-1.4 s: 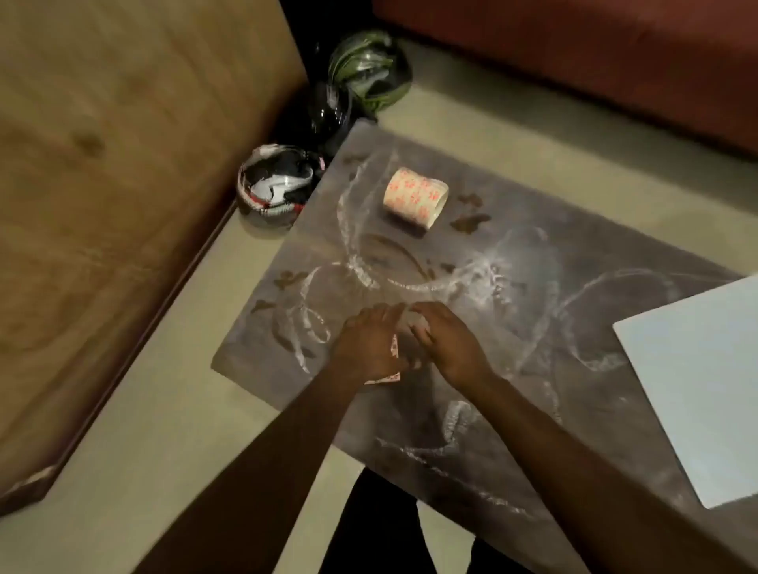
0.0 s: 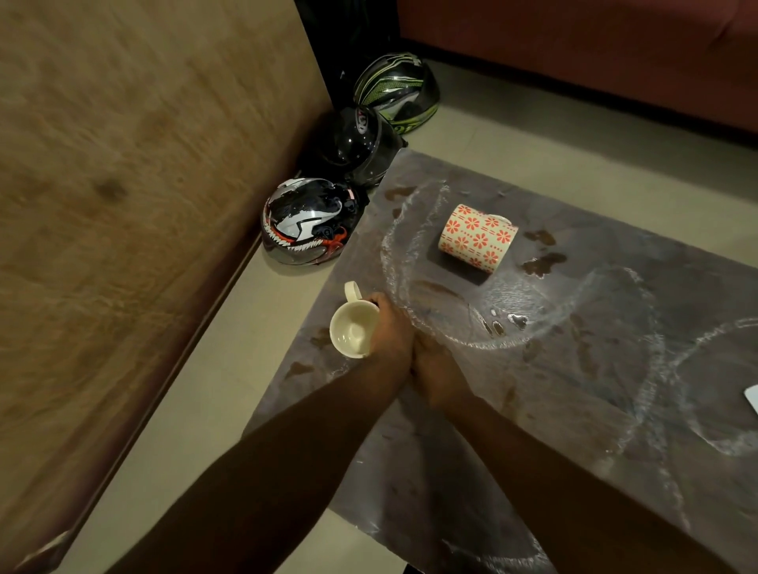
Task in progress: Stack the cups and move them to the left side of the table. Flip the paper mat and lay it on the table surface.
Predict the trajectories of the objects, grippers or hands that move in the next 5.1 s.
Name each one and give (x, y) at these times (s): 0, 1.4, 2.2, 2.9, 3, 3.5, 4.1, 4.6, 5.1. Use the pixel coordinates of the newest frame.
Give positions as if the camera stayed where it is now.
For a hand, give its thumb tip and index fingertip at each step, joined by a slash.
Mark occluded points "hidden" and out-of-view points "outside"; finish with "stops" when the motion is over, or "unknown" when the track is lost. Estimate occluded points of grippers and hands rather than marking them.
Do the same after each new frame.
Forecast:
cream mug with red flowers: (477, 238) (443, 240) (388, 278) (413, 288) stops
patterned paper mat with white back: (752, 398) (752, 398) (752, 398) (752, 398) (752, 398) (752, 398) (706, 352) (713, 345) outside
left hand: (384, 333)/(383, 313) (442, 276)/(436, 216) (371, 300)/(384, 267) outside outside outside outside outside outside
right hand: (398, 351)/(394, 331) (430, 264)/(448, 209) (382, 304)/(389, 250) outside outside outside outside outside outside

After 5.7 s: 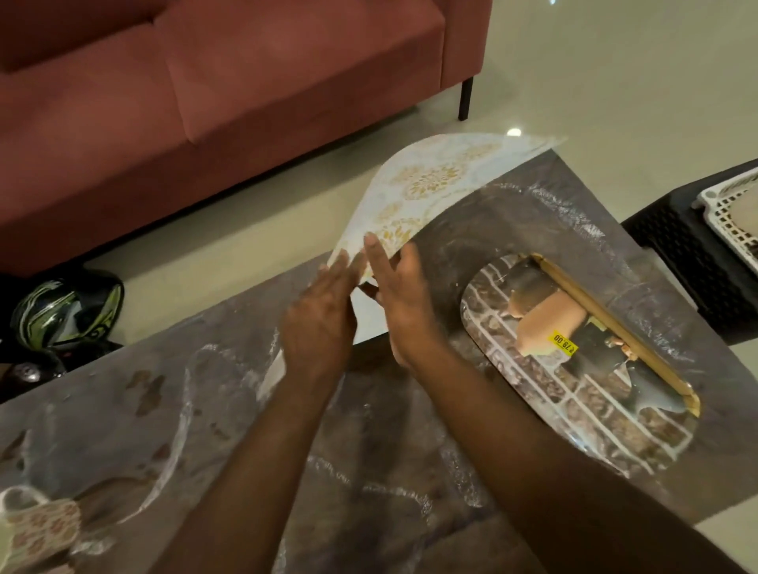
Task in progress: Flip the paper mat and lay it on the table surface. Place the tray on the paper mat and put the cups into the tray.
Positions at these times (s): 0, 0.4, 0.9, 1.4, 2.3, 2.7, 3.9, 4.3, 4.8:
cream mug with red flowers: (38, 533) (38, 533) (38, 533) (38, 533) (38, 533) (38, 533) (38, 533) (38, 533) outside
patterned paper mat with white back: (397, 219) (379, 306) (386, 360) (379, 378) (300, 383) stops
shiny steel tray: (578, 361) (578, 361) (578, 361) (578, 361) (561, 354) (562, 356) (302, 387) (298, 393) (298, 393)
left hand: (337, 294)/(357, 261) (335, 419)/(356, 380) (363, 495)/(376, 452) (347, 501)/(364, 449) (440, 356)/(423, 336) (493, 332)/(480, 332) (163, 508)/(162, 506) outside outside
right hand: (370, 246)/(379, 239) (365, 377)/(371, 360) (386, 453)/(388, 464) (382, 452)/(379, 451) (509, 339)/(518, 317) (573, 357)/(578, 331) (287, 415)/(288, 387) outside outside

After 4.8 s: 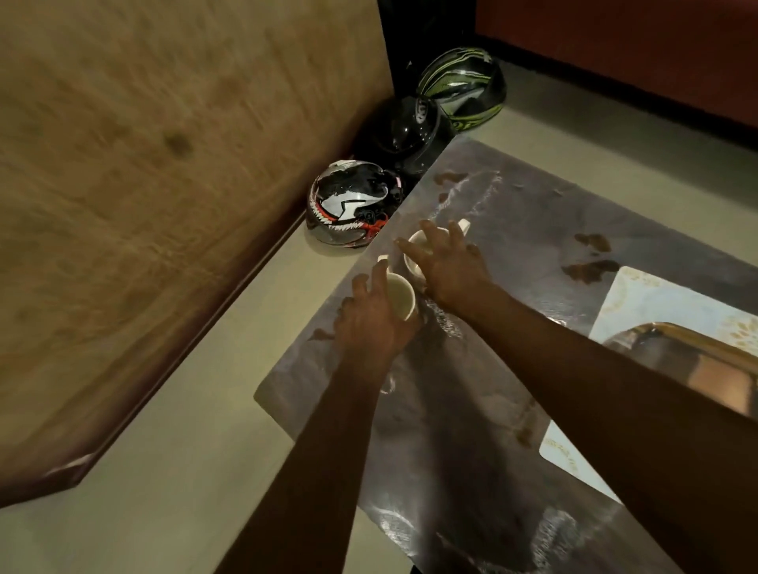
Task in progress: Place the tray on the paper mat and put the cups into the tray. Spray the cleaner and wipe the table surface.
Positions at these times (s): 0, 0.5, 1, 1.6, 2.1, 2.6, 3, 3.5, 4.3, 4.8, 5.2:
cream mug with red flowers: (396, 299) (579, 310) outside outside outside outside (558, 314) (419, 306) (420, 336) (649, 461) hidden
cream mug with red flowers: (426, 254) (639, 343) outside outside outside outside (592, 288) (465, 270) (438, 279) (438, 279) hidden
patterned paper mat with white back: (675, 396) (675, 396) (675, 396) outside outside (708, 387) (561, 326) (459, 308) (444, 317) (444, 317) hidden
shiny steel tray: (693, 379) (693, 379) (693, 379) (693, 379) (693, 379) (683, 387) (542, 334) (444, 321) (425, 329) (425, 329) hidden
left hand: (425, 308)/(383, 259) (604, 344)/(588, 267) outside (692, 316)/(678, 280) (691, 308)/(670, 292) (558, 290)/(548, 289) (424, 284)/(418, 284) (329, 305)/(327, 309) (328, 290)/(316, 279) outside outside
right hand: (417, 282)/(401, 232) (617, 364)/(643, 303) outside (743, 382)/outside (696, 393)/(713, 363) (621, 349)/(611, 326) (473, 328)/(467, 297) (376, 329)/(364, 301) (400, 346)/(406, 313) outside outside

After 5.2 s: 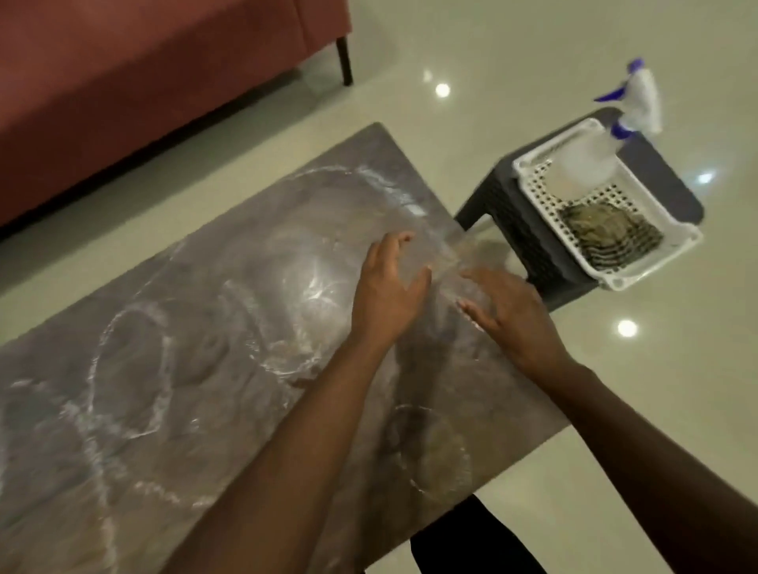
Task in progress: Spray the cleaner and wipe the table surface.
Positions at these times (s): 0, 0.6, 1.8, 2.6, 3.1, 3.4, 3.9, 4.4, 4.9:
white spray bottle with blue trigger: (598, 148) (598, 148) (554, 156) (333, 282) (304, 259) (306, 258) (303, 259) (285, 286) (325, 346)
checkered cleaning cloth: (609, 234) (655, 223) (615, 230) (383, 183) (355, 196) (357, 161) (357, 165) (353, 165) (378, 276)
left hand: (437, 265)/(421, 234) (645, 168)/(595, 123) (565, 131)/(544, 116) (346, 223)/(345, 230) (319, 198)/(318, 211) (320, 198)/(320, 211) (312, 199)/(321, 210) (296, 228)/(304, 235) (343, 291)/(348, 298)
right hand: (468, 296)/(473, 271) (612, 231)/(627, 207) (575, 249)/(581, 220) (364, 207)/(373, 178) (349, 218)/(345, 190) (347, 187)/(349, 163) (347, 184)/(345, 160) (330, 186)/(336, 163) (368, 296)/(364, 268)

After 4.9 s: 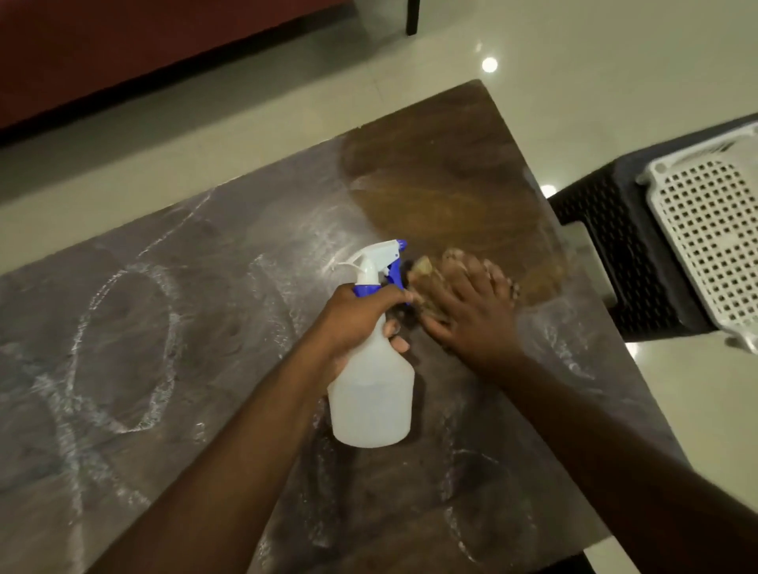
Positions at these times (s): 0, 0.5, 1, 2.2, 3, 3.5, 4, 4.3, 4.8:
white spray bottle with blue trigger: (372, 365) (443, 462) (516, 507) (386, 419) (230, 410) (229, 344) (213, 318) (202, 328) (247, 396)
checkered cleaning cloth: (457, 286) (585, 390) (633, 419) (533, 234) (409, 280) (357, 230) (305, 181) (360, 173) (399, 237)
left hand: (409, 299)/(409, 307) (494, 380)/(488, 394) (564, 420)/(547, 431) (421, 343)/(414, 352) (251, 327)/(252, 347) (251, 273)/(249, 288) (238, 254)/(234, 261) (228, 260)/(223, 267) (268, 323)/(267, 331)
right hand: (429, 303)/(430, 267) (552, 398)/(548, 356) (593, 417)/(604, 379) (497, 230)/(516, 200) (379, 282)/(392, 251) (312, 235)/(327, 204) (267, 191)/(273, 158) (316, 172)/(330, 139) (364, 237)/(376, 206)

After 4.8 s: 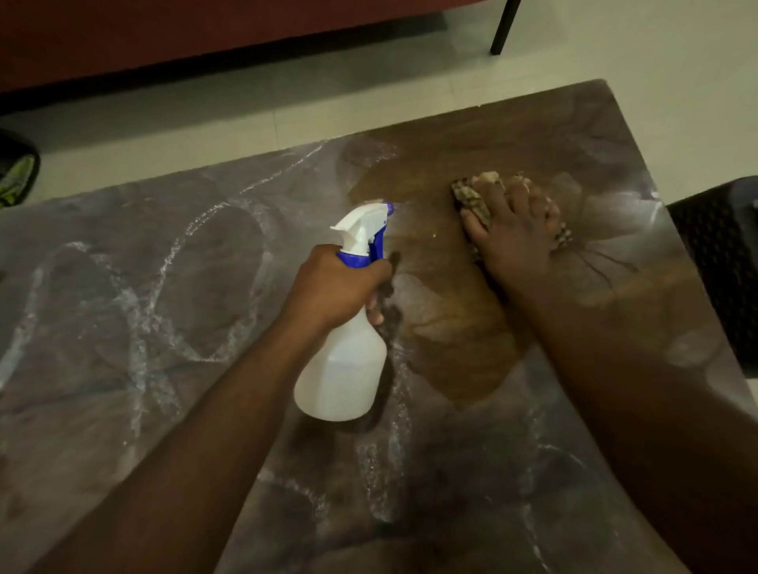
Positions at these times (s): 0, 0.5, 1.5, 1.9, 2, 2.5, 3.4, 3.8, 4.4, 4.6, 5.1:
white spray bottle with blue trigger: (346, 337) (415, 547) outside outside outside (307, 510) (239, 333) (185, 308) (118, 332) (113, 332) (90, 358)
checkered cleaning cloth: (507, 215) (557, 352) (561, 524) (480, 546) (477, 516) (447, 387) (337, 251) (293, 189) (294, 200) (312, 148) (218, 212)
left hand: (382, 266)/(376, 276) (475, 447)/(459, 433) outside (323, 532)/(328, 542) (314, 528)/(318, 541) (334, 409)/(335, 429) (260, 255)/(259, 275) (210, 236)/(219, 250) (133, 253)/(153, 266) (123, 255)/(145, 268) (112, 279)/(130, 296)
right hand: (471, 209)/(486, 182) (504, 381)/(511, 342) (537, 524)/(529, 480) (443, 549)/(448, 498) (435, 516)/(447, 466) (392, 395)/(403, 354) (300, 266)/(307, 230) (257, 192)/(273, 166) (264, 214)/(284, 181) (268, 141)/(307, 123) (184, 246)/(205, 213)

